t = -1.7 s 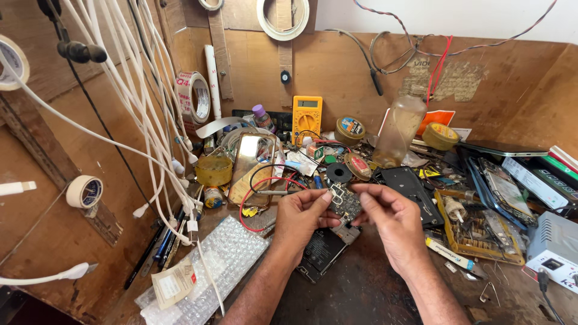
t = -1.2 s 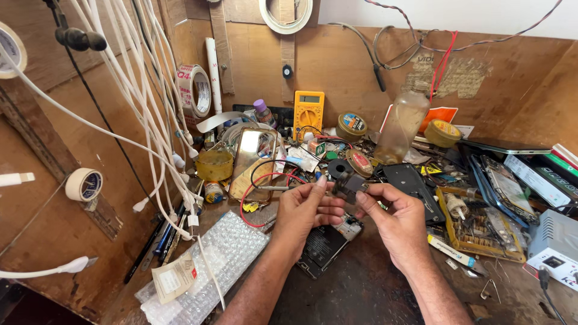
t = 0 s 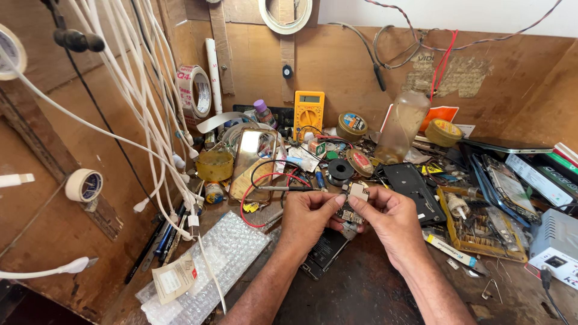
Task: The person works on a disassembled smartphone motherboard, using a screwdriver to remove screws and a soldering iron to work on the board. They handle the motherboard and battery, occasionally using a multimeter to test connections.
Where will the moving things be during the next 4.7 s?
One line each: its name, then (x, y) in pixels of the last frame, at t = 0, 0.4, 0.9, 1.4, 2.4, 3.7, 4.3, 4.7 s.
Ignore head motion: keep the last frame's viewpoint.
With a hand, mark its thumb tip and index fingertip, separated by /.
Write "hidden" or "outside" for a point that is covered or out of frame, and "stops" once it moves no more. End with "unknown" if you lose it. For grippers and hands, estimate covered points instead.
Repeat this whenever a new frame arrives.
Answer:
small black phone motherboard: (354, 203) (352, 206) (347, 209) (349, 205) (348, 199) (343, 213) (345, 200) (355, 195)
left hand: (342, 198)/(345, 200) (341, 200)/(344, 203) (337, 187)/(340, 200) (339, 198)/(341, 195) (319, 190)/(324, 187) (329, 195)/(336, 190) (335, 197)/(329, 180) (310, 186)/(309, 182)
right hand: (354, 201)/(352, 197) (359, 195)/(354, 198) (351, 196)/(348, 197) (357, 190)/(351, 191) (362, 197)/(359, 189) (361, 196)/(354, 192) (357, 200)/(354, 191) (361, 201)/(363, 185)

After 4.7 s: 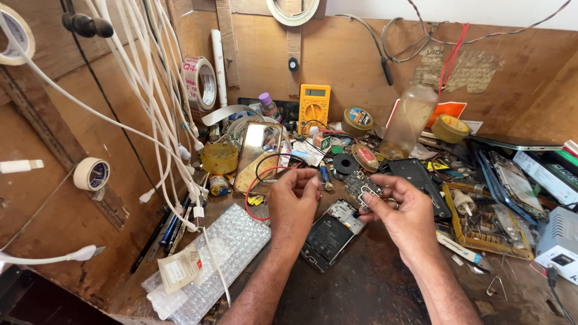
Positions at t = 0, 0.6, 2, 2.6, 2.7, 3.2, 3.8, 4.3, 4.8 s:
small black phone motherboard: (361, 190) (350, 205) (346, 210) (345, 211) (345, 212) (350, 210) stops
left hand: (316, 179)/(315, 176) (318, 189)/(318, 186) (318, 193)/(318, 189) (318, 193)/(318, 188) (320, 195)/(319, 190) (364, 230)/(349, 186) (358, 230)/(352, 194) stops
right hand: (367, 195)/(369, 180) (360, 207)/(362, 198) (357, 211)/(359, 202) (358, 207)/(360, 203) (360, 203)/(360, 202) (366, 198)/(363, 204) (371, 209)/(366, 195) stops

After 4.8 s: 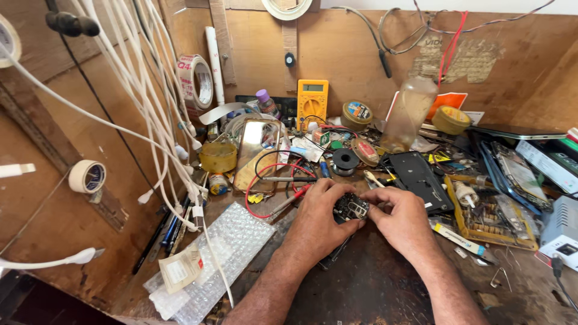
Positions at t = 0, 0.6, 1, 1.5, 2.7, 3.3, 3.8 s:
left hand: (360, 224)/(352, 190) (358, 226)/(352, 190) (358, 226)/(352, 190) (359, 227)/(348, 179) (356, 227)/(339, 167) (325, 200)/(334, 182) (332, 201)/(333, 190)
right hand: (370, 208)/(364, 194) (367, 200)/(366, 197) (366, 198)/(362, 199) (367, 197)/(365, 199) (360, 203)/(359, 197) stops

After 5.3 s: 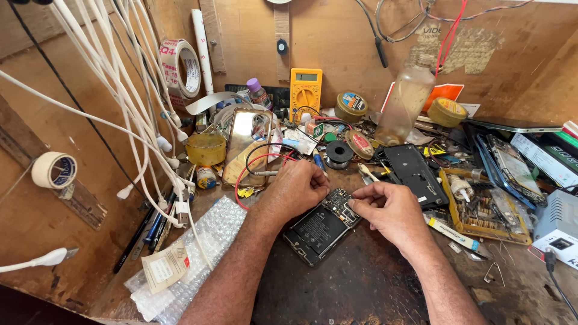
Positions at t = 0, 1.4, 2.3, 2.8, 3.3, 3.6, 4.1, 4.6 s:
left hand: (326, 189)/(324, 186) (325, 191)/(323, 188) (325, 192)/(323, 188) (325, 191)/(324, 186) (331, 191)/(326, 170) (344, 214)/(333, 180) (354, 212)/(337, 188) (344, 235)/(317, 195)
right hand: (350, 203)/(353, 200) (360, 196)/(363, 201) (356, 199)/(361, 202) (356, 198)/(361, 200) (357, 194)/(361, 198) (373, 174)/(376, 177) (405, 181)/(407, 174) (396, 187)/(405, 182)

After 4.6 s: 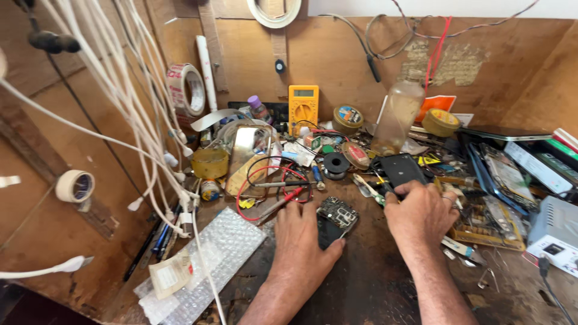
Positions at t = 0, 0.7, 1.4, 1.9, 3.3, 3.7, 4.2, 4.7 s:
black and yellow screwdriver: hidden (382, 191) (370, 200) (365, 199) (370, 205) stops
bubble wrap pouch with paper label: (201, 266) (201, 266) (201, 266) (201, 266) (204, 288) (208, 289) (213, 259) (213, 259)
left hand: (340, 245)/(314, 207) (346, 230)/(317, 200) (322, 218)/(318, 205) (282, 205)/(276, 191) (154, 254)/(158, 253) (163, 258)/(147, 244) (203, 249)/(199, 233) (306, 200)/(307, 186)
right hand: (391, 199)/(400, 194) (379, 197)/(387, 193) (369, 208)/(377, 200) (366, 204)/(374, 199) (200, 265)/(195, 250) (200, 264)/(191, 244) (204, 250)/(199, 218) (342, 191)/(344, 187)

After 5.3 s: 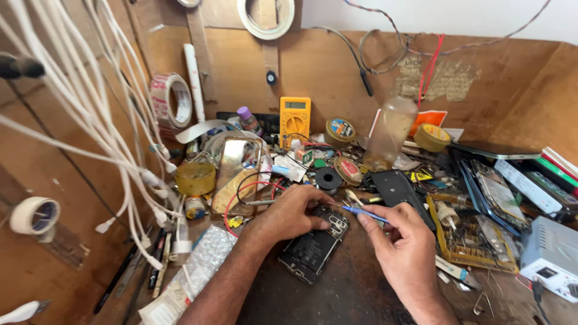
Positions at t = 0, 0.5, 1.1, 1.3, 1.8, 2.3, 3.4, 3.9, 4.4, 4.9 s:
small black phone motherboard: (332, 221) (327, 216) (329, 219) (329, 218) (330, 217) (330, 215) (324, 180) (319, 180) (310, 177) (311, 184)
blue precision screwdriver: (366, 214) (365, 240) (371, 247) (372, 247) (377, 246) (374, 249) (366, 244) (387, 233) (404, 283) (404, 283)
left hand: (327, 229)/(331, 203) (319, 225)/(330, 205) (324, 222)/(330, 207) (324, 226)/(332, 204) (329, 225)/(336, 204) (325, 227)/(330, 202) (313, 184)/(314, 175) (306, 181)/(309, 179) (296, 177)/(300, 173) (300, 184)/(302, 183)
right hand: (363, 219)/(367, 207) (370, 245)/(374, 234) (373, 250)/(376, 241) (372, 249)/(377, 242) (376, 250)/(381, 241) (374, 252)/(379, 245) (362, 247)/(365, 240) (385, 234)/(392, 230) (335, 239)/(339, 224) (327, 244)/(333, 225)

